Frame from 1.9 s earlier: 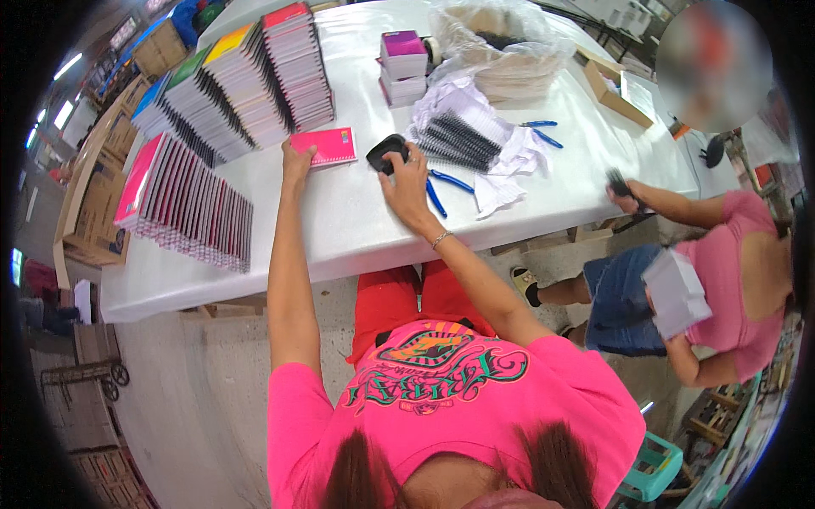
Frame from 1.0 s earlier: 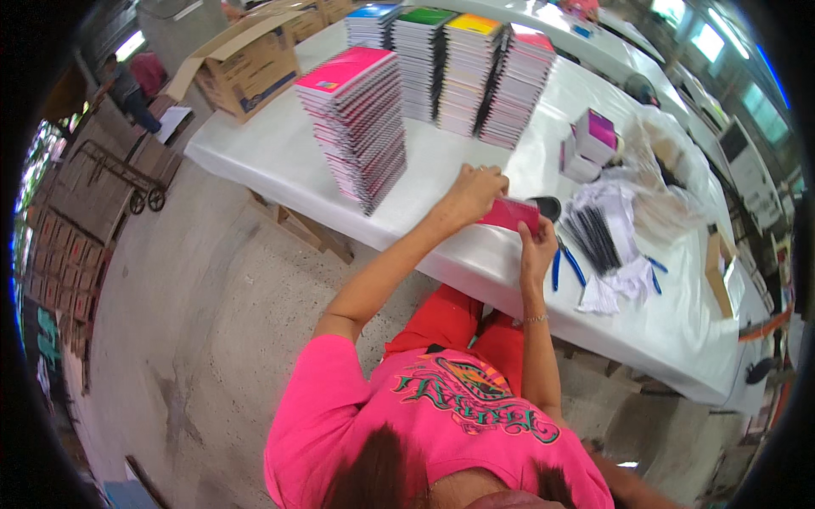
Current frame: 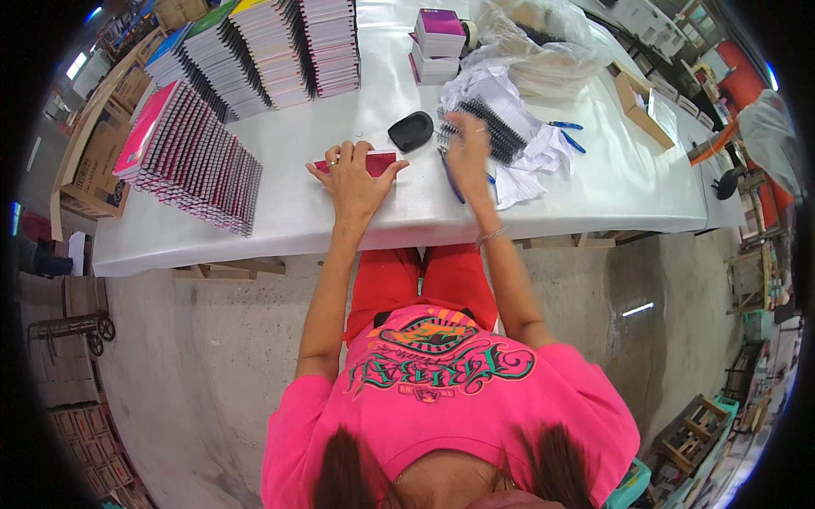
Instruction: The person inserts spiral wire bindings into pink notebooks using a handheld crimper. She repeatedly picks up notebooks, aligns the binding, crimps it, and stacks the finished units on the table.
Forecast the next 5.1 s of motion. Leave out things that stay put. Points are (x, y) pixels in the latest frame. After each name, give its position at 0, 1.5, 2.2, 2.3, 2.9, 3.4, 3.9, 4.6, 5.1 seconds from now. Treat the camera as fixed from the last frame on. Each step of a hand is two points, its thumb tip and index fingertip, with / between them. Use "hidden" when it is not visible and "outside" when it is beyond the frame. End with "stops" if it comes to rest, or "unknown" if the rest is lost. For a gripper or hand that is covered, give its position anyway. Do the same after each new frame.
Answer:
pink notebook: (372, 164) (376, 160) (377, 159) (375, 159) (380, 162) (366, 161) (353, 174) (350, 172) (364, 176)
black handheld binding tool: (410, 131) (410, 131) (410, 131) (410, 131) (410, 131) (410, 131) (412, 130) (379, 166) (384, 172)
black spiral wire coil: hidden (458, 169) (434, 157) (433, 159) (433, 162) (432, 164) (414, 179) (411, 190) (420, 200)
left hand: (402, 164)/(367, 149) (403, 158)/(377, 151) (404, 158)/(378, 150) (405, 157)/(377, 149) (391, 154)/(374, 144) (363, 156)/(344, 140) (362, 175)/(328, 154) (369, 178)/(329, 151) (379, 182)/(342, 152)
right hand: (457, 140)/(452, 117) (427, 140)/(429, 128) (413, 155)/(411, 145) (412, 153)/(411, 147) (405, 145)/(409, 144) (396, 146)/(400, 143) (406, 149)/(411, 128) (396, 177)/(399, 173) (403, 161)/(398, 165)

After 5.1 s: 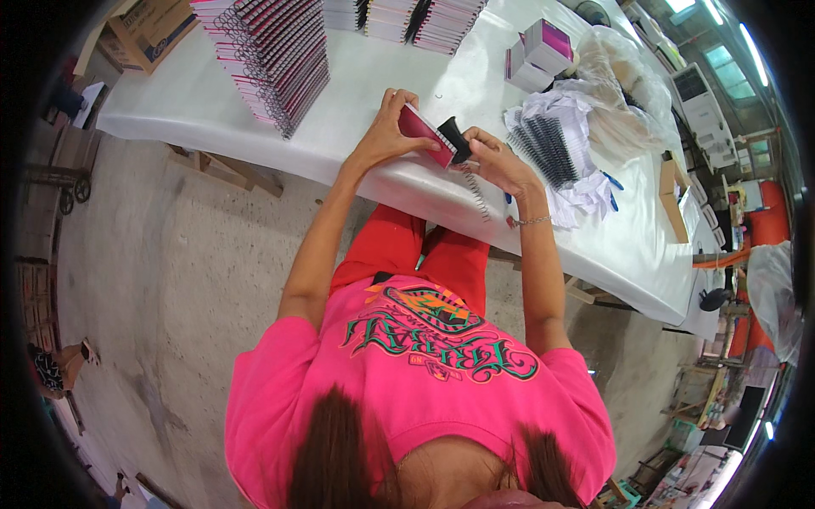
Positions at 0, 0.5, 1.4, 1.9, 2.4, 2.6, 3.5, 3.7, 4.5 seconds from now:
pink notebook: (424, 135) (423, 137) (426, 140) (427, 139) (436, 131) (445, 133) (442, 134) (439, 133) (424, 112)
black handheld binding tool: (455, 140) (464, 136) (444, 119) (444, 112) (469, 116) stops
black spiral wire coil: (469, 181) (468, 161) (459, 157) (446, 142) (445, 116) (454, 121) (447, 124) (441, 121) (428, 91)
blue-handled cutting pliers: (509, 191) (509, 191) (509, 191) (509, 191) (509, 191) (521, 168) (428, 159) (424, 159) (477, 166)
left hand: (436, 147)/(414, 104) (437, 147)/(410, 90) (436, 150)/(412, 91) (437, 151)/(418, 93) (420, 121)/(405, 104) (417, 119)/(411, 109) (410, 132)/(417, 120) (405, 134)/(413, 120) (402, 115)/(394, 96)
right hand: (473, 139)/(463, 140) (471, 146)/(468, 144) (449, 134)/(445, 122) (441, 125)/(436, 112) (489, 143)/(504, 129) (500, 174)/(523, 156) (409, 179)/(424, 143) (408, 179)/(421, 144) (464, 166)/(465, 149)

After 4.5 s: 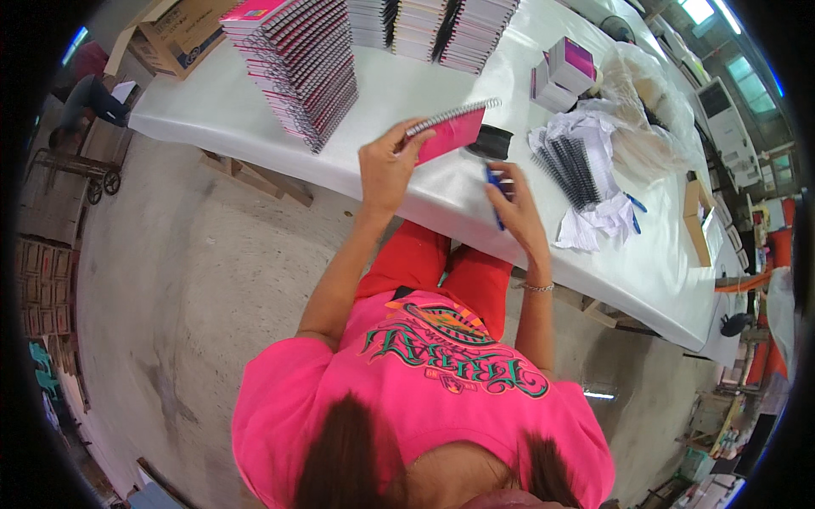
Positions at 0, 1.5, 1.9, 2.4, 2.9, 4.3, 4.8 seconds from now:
pink notebook: (448, 134) (279, 2) (266, 0) stops
black spiral wire coil: (452, 113) (302, 0) (292, 0) (292, 0) (292, 0) hidden hidden
blue-handled cutting pliers: (497, 188) (532, 181) stops
left hand: (429, 135)/(421, 116) outside outside (578, 363)/(602, 331) (533, 471)/(555, 448) (291, 144)/(274, 122) (305, 135)/(299, 121)
right hand: (489, 187)/(491, 170) (525, 186)/(532, 170) (585, 98)/(583, 96) (550, 71)/(544, 70) (529, 105)/(523, 102) (347, 115)/(355, 88) (349, 120)/(359, 95)

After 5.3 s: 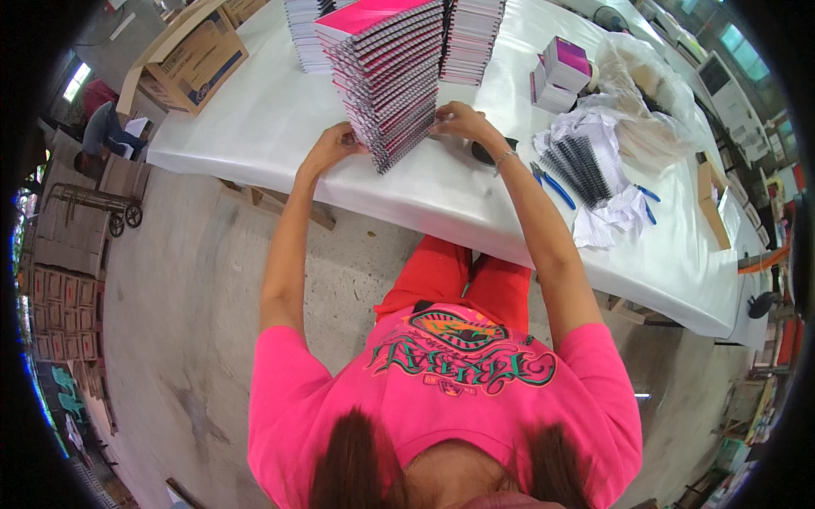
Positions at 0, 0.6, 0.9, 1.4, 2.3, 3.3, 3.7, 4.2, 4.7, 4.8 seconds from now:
pink notebook: (372, 13) (475, 3) stops
blue-handled cutting pliers: (548, 181) (548, 181) (561, 174) (538, 100) (515, 51) (488, 44) (490, 43) (502, 54) (494, 55) (490, 52)
stack of pink spiral notebooks: (387, 79) (449, 72) (454, 70) (463, 89) stops
left hand: (373, 149)/(370, 133) (412, 138)/(408, 122) (419, 136)/(416, 121) (397, 84)/(389, 63) (406, 30)/(408, 19) (430, 28)/(426, 18) (431, 28)/(426, 19) (398, 22)/(407, 20) (421, 28)/(417, 28) (424, 29)/(419, 30)
right hand: (433, 132)/(438, 117) (537, 199)/(562, 179) (551, 187)/(568, 169) (517, 110)/(528, 116) (488, 73)/(514, 40) (470, 55)/(492, 34) (467, 49)/(495, 46) (481, 64)/(503, 36) (476, 65)/(499, 38) (473, 66)/(495, 40)

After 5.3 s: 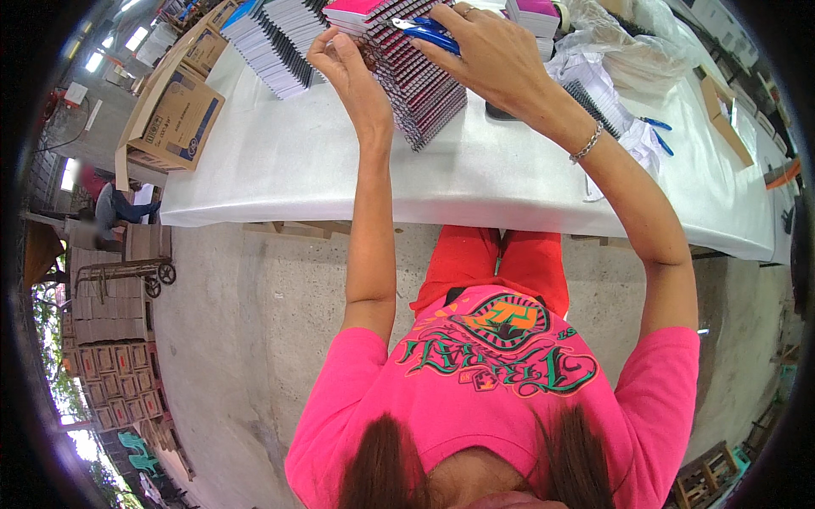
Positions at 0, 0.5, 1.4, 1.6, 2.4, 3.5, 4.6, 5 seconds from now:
blue-handled cutting pliers: (427, 32) (419, 39) (424, 46) (431, 48) (439, 56) (433, 66) (433, 76) (439, 81)
left hand: (341, 36)/(347, 32) (365, 35)/(363, 36) (370, 42)/(368, 46) (360, 45)/(360, 47) (361, 55)/(364, 52) (381, 68)/(378, 62) (387, 74)/(376, 73) (368, 78)/(362, 74)
right hand: (420, 49)/(437, 23) (413, 52)/(428, 23) (412, 59)/(432, 38) (419, 59)/(439, 37) (427, 72)/(446, 46) (425, 83)/(443, 50) (423, 86)/(441, 65) (433, 93)/(449, 62)

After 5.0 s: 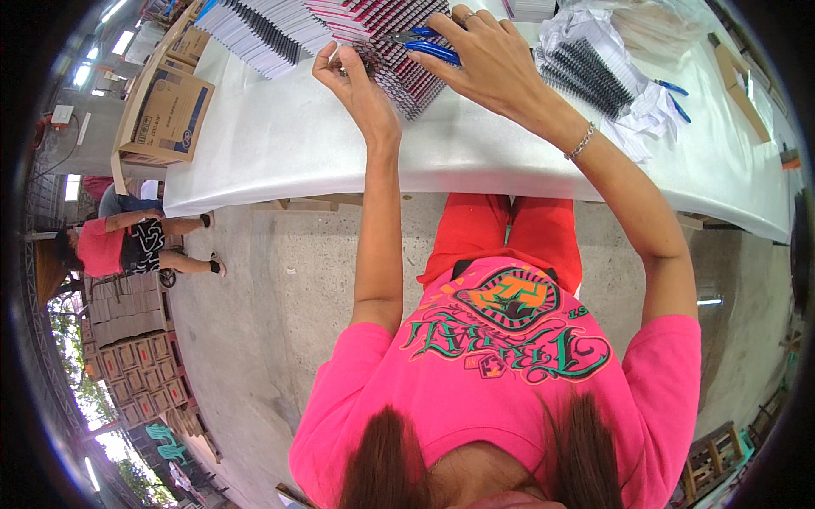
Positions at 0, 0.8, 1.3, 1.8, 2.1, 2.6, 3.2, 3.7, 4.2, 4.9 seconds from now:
blue-handled cutting pliers: (425, 45) (428, 48) (428, 53) (417, 58) (436, 58) (425, 64) (431, 69) (440, 69) (430, 73) (433, 80)
left hand: (346, 49)/(341, 46) (359, 53)/(355, 46) (360, 57)/(356, 53) (374, 61)/(364, 57) (365, 62)/(358, 58) (382, 67)/(368, 62) (379, 74)/(375, 66) (372, 74)/(366, 69) (387, 77)/(379, 72) (393, 82)/(382, 77)
right hand: (419, 58)/(435, 23) (415, 64)/(435, 34) (416, 67)/(436, 46) (410, 73)/(427, 46) (424, 74)/(443, 49) (416, 77)/(433, 53) (425, 82)/(438, 52) (429, 81)/(445, 58) (422, 85)/(434, 60) (426, 93)/(440, 65)

